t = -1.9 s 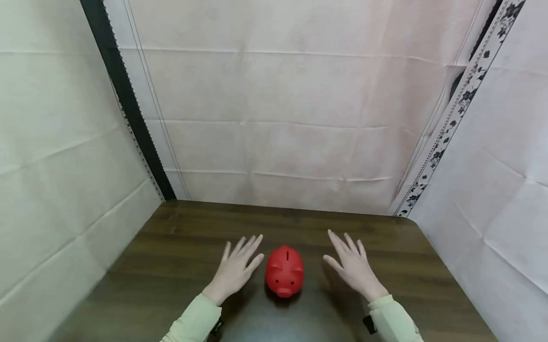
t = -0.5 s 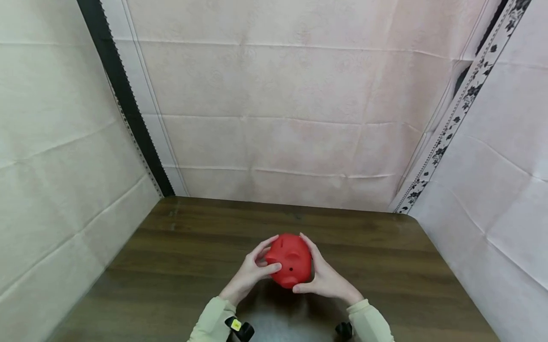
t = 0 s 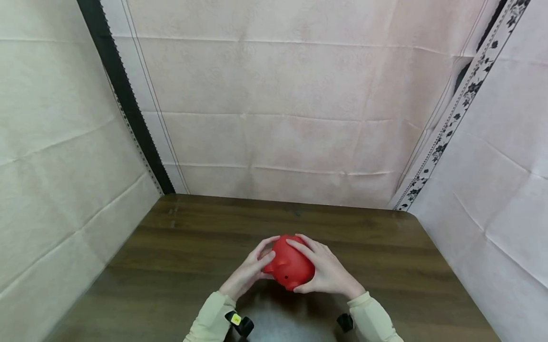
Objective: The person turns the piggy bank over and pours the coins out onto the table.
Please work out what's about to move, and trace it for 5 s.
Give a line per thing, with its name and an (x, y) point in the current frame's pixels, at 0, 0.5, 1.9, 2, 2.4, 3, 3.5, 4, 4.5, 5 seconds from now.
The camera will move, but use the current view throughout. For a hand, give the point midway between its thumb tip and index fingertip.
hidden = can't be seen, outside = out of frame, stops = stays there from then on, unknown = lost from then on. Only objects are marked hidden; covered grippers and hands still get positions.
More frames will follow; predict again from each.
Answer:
round black stopper: hidden hidden (301, 252) (300, 252) (291, 242) (289, 249) (293, 252) (295, 252) (299, 252) (297, 256)
left hand: (277, 246) (282, 251) (288, 252) (288, 251) (276, 243) (274, 241) (283, 247) (288, 248) stops
right hand: (288, 265) (285, 267) (291, 262) (291, 262) (293, 253) (292, 259) (296, 261) (295, 253) stops

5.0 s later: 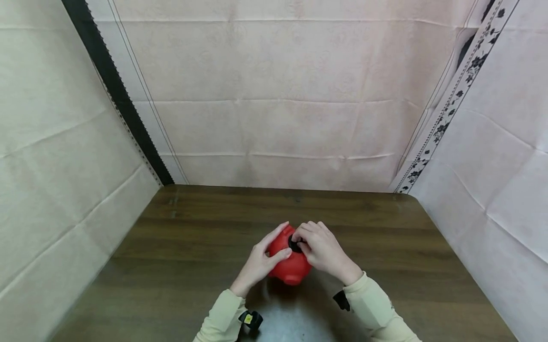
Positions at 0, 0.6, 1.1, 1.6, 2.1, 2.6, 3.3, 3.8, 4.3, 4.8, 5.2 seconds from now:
red piggy bank: (289, 257) (290, 267) (288, 268) (287, 270) (289, 270) (288, 270) (282, 266) (276, 264) (277, 264) (281, 258) (280, 257)
round black stopper: (295, 244) (296, 253) (294, 254) (293, 256) (296, 256) (295, 254) (306, 241) (319, 255) (320, 259) hidden hidden
left hand: (287, 237) (285, 240) (285, 242) (284, 242) (287, 242) (286, 243) (277, 242) (270, 242) stops
right hand: (294, 243) (291, 254) (291, 256) (292, 258) (293, 258) (294, 257) (304, 241) (319, 253) (318, 257) (285, 247) (281, 252)

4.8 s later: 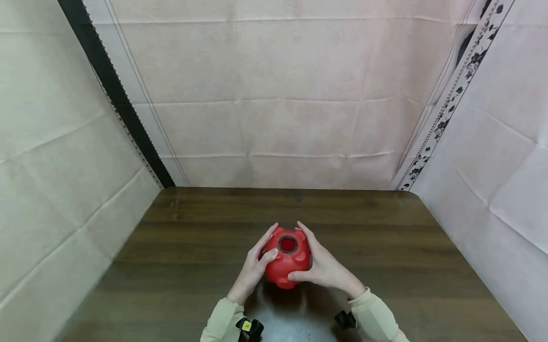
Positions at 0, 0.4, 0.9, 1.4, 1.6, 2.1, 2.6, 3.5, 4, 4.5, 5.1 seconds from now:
red piggy bank: (287, 257) (285, 257) (293, 248) (287, 249) (285, 248) (287, 251) (292, 238) (288, 250) (296, 241) (292, 247) (290, 256)
left hand: (275, 238) (275, 240) (269, 239) (275, 242) (276, 242) (287, 248) (275, 234) (287, 247) (283, 244) (281, 246) (282, 239)
right hand: (290, 247) (286, 251) (296, 244) (297, 244) (298, 238) (292, 246) (304, 234) (288, 250) (300, 240) (299, 242) (297, 247)

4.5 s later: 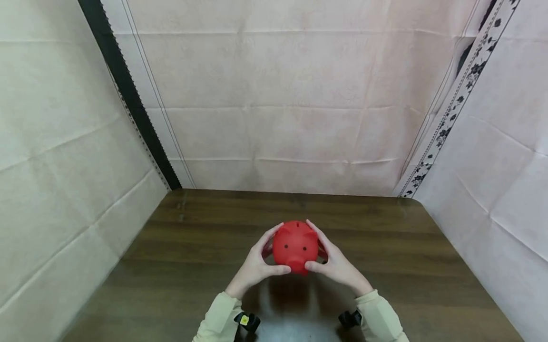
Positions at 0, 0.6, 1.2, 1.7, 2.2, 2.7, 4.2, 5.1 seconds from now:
red piggy bank: (295, 247) (293, 256) (296, 238) (295, 238) (294, 238) (295, 246) (299, 231) (296, 240)
left hand: (285, 246) (286, 239) (287, 235) (289, 249) (289, 250) (289, 238) (292, 244) (287, 233)
right hand: (302, 242) (301, 247) (300, 235) (301, 246) (299, 247) (298, 240) (301, 242) (302, 231)

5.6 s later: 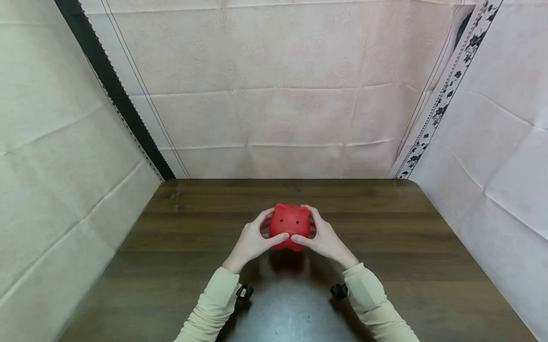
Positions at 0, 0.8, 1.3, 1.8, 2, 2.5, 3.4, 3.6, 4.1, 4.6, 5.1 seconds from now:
red piggy bank: (289, 226) (289, 223) (288, 233) (290, 245) (290, 231) (287, 220) (285, 244) (286, 247) (284, 224) (290, 221) (291, 221)
left hand: (281, 222) (283, 235) (283, 230) (281, 229) (281, 223) (280, 232) (278, 228) (278, 229) (279, 215) (283, 232) (283, 225)
right hand: (294, 222) (295, 231) (292, 232) (292, 232) (294, 224) (294, 231) (290, 234) (290, 234) (287, 226) (296, 231) (294, 225)

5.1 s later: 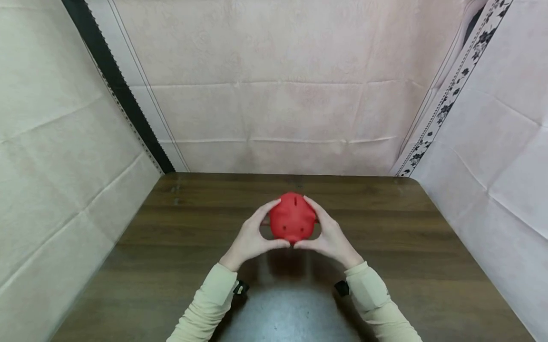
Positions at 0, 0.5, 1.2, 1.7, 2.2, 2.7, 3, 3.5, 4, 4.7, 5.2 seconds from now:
red piggy bank: (292, 218) (292, 232) (289, 221) (289, 218) (290, 234) (291, 218) (290, 205) (290, 225) stops
left hand: (284, 222) (283, 223) (283, 227) (283, 227) (280, 223) (282, 211) (285, 214) (287, 226) (287, 218) (285, 219) (285, 223)

